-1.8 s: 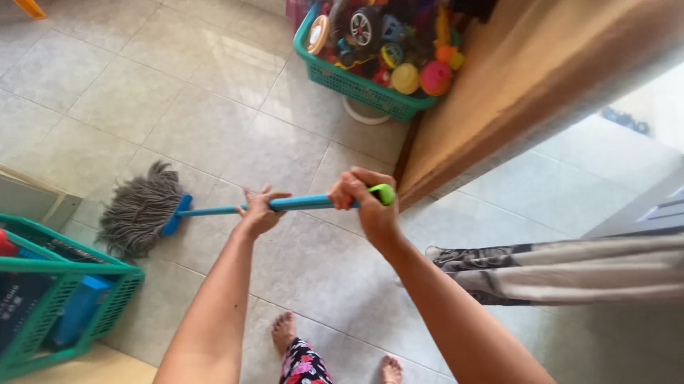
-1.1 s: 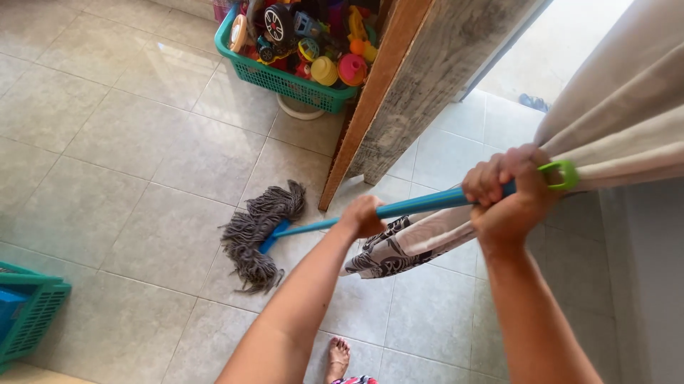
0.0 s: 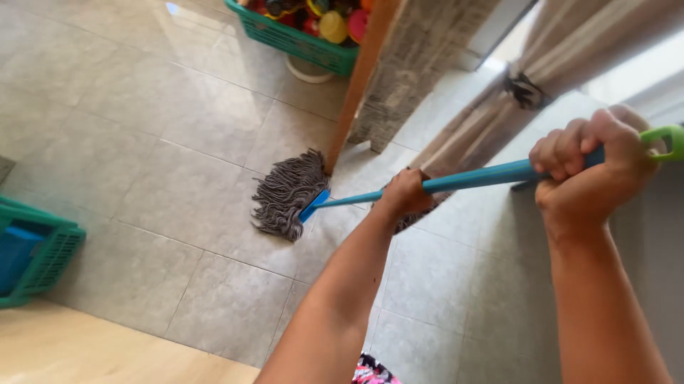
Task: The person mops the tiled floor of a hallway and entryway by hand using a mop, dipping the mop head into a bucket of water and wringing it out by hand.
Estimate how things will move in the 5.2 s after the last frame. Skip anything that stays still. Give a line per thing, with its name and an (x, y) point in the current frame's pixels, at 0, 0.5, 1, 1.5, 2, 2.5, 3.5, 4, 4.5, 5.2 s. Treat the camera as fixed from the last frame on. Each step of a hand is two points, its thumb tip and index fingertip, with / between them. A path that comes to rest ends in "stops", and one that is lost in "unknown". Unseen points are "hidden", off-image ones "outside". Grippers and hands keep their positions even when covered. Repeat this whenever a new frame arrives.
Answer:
string mop with blue handle: (366, 197) (227, 235) (337, 219) (319, 235) (251, 243) (423, 198) (368, 226) (183, 255) (275, 239) (185, 250)
left hand: (426, 192)/(431, 189) (271, 233)/(277, 218) (376, 207)/(380, 203) (359, 219)/(359, 209) (288, 245)/(294, 238) (480, 194)/(487, 190) (416, 219)/(420, 217) (229, 269)/(219, 242) (329, 229)/(323, 231) (240, 235)/(226, 223)
right hand: (595, 130)/(592, 160) (333, 211)/(337, 235) (506, 157)/(506, 184) (487, 144)/(484, 166) (367, 210)/(362, 226) (636, 116)/(631, 148) (561, 145)/(567, 176) (273, 252)/(270, 266) (388, 177)/(388, 201) (265, 200)/(270, 217)

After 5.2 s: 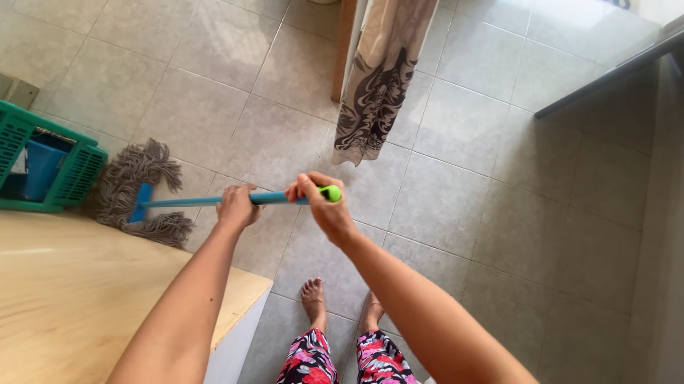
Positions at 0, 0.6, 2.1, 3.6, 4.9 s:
string mop with blue handle: (208, 201) (439, 267) (366, 89) (331, 27) (422, 46)
left hand: (265, 203)/(255, 187) (513, 278)/(522, 275) (413, 136)/(417, 139) (356, 85)/(351, 80) (431, 96)/(426, 100)
right hand: (301, 175)/(299, 195) outside (563, 93)/(544, 118) (416, 79)/(404, 87) (571, 44)/(551, 72)

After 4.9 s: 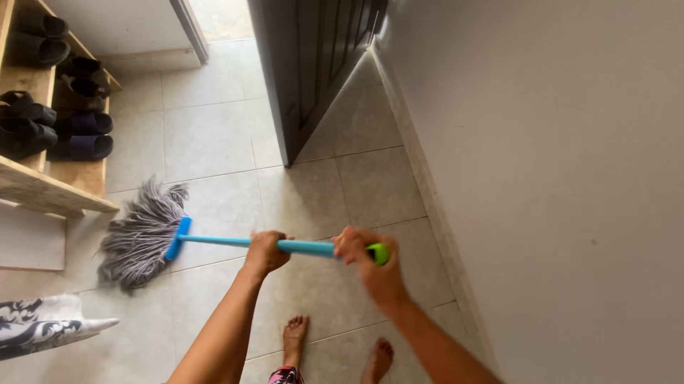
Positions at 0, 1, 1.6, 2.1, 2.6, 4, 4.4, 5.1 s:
string mop with blue handle: (237, 242) (302, 221) (392, 229) (418, 248) (457, 244) (414, 211) (458, 357) (432, 216)
left hand: (289, 240)/(287, 244) (338, 234)/(337, 234) (420, 236)/(417, 237) (432, 270)/(427, 272) (463, 272)/(465, 271) (410, 258)/(415, 261) outside (427, 262)/(432, 264)
right hand: (349, 230)/(349, 258) (432, 228)/(425, 251) (566, 225)/(556, 270) (607, 284)/(602, 325) (664, 301)/(642, 345) (519, 293)/(485, 308) outside (577, 295)/(556, 309)

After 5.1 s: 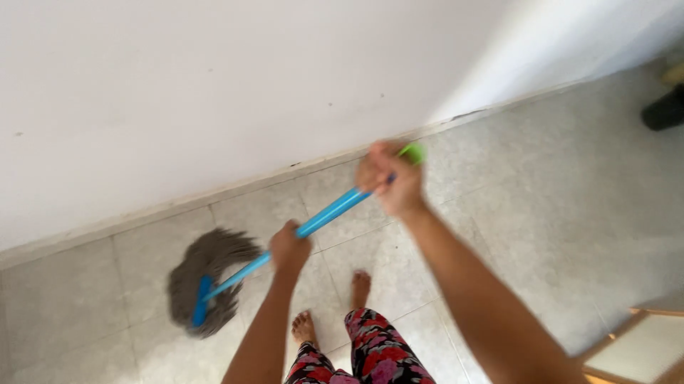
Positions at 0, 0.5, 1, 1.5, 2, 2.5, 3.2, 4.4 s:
string mop with blue handle: (259, 262) (216, 297) (404, 174) (280, 264) (205, 383) (316, 196) outside (363, 381)
left hand: (299, 238)/(300, 231) (262, 282)/(255, 271) (430, 167)/(433, 160) (294, 223)/(291, 223) (230, 325)/(214, 312) (344, 144)/(340, 143) outside (325, 319)/(307, 327)
right hand: (379, 149)/(393, 173) (328, 219)/(336, 238) (610, 56)/(602, 96) (360, 119)/(367, 133) (244, 250)/(254, 255) outside/(466, 40) outside (324, 239)/(355, 246)

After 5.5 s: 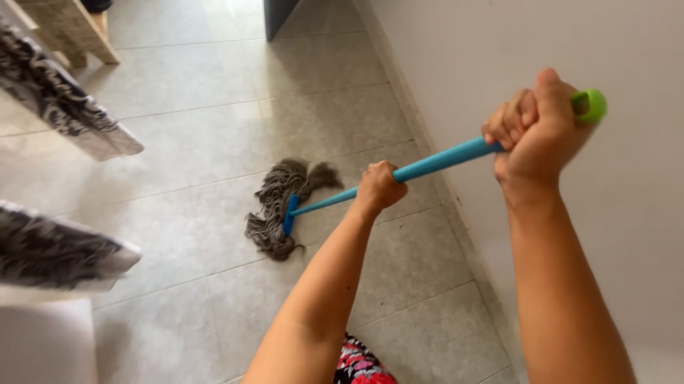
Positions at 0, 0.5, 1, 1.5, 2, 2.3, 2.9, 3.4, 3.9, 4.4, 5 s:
string mop with blue handle: (344, 196) (184, 287) (338, 225) (347, 222) (188, 274) (292, 239) (332, 290) (190, 373) (344, 259) (219, 323) (309, 304)
left hand: (396, 183)/(400, 179) (243, 266)/(246, 262) (382, 213)/(384, 212) (390, 208)/(393, 205) (238, 271)/(235, 262) (336, 230)/(341, 224) (379, 245)/(380, 241) (246, 324)/(245, 315) (398, 237)/(402, 232) (269, 280)/(272, 277) (351, 282)/(356, 273)
right hand: (548, 71)/(541, 127) (297, 203)/(301, 234) (523, 147)/(520, 191) (515, 122)/(516, 166) (280, 225)/(285, 251) (432, 177)/(430, 206) (538, 200)/(534, 242) (304, 310)/(311, 338) (548, 204)/(548, 250) (330, 232)/(337, 262) (461, 253)/(465, 288)

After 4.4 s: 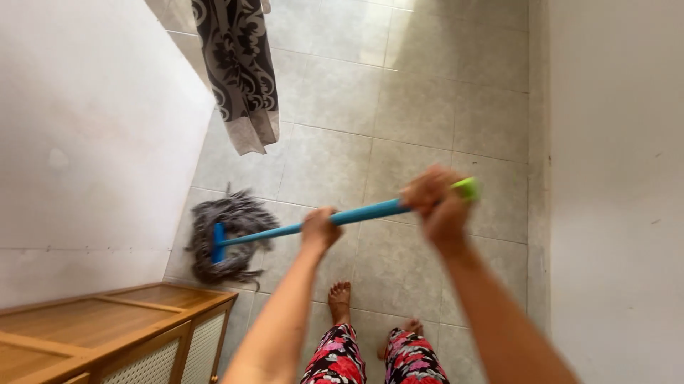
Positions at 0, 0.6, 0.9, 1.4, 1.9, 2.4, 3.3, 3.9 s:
string mop with blue handle: (289, 230) (374, 247) (511, 297) (528, 281) (432, 93) (520, 213) (463, 91) (496, 134)
left hand: (332, 220)/(335, 219) (408, 252)/(417, 245) (535, 322)/(549, 321) (528, 309)/(538, 319) (416, 149)/(424, 148) (525, 278)/(536, 287) (434, 143)/(440, 139) (457, 181)/(463, 188)
right hand: (444, 168)/(437, 202) (580, 239)/(571, 277) outside outside (523, 156)/(499, 166) outside (499, 146)/(485, 144) (561, 199)/(532, 200)

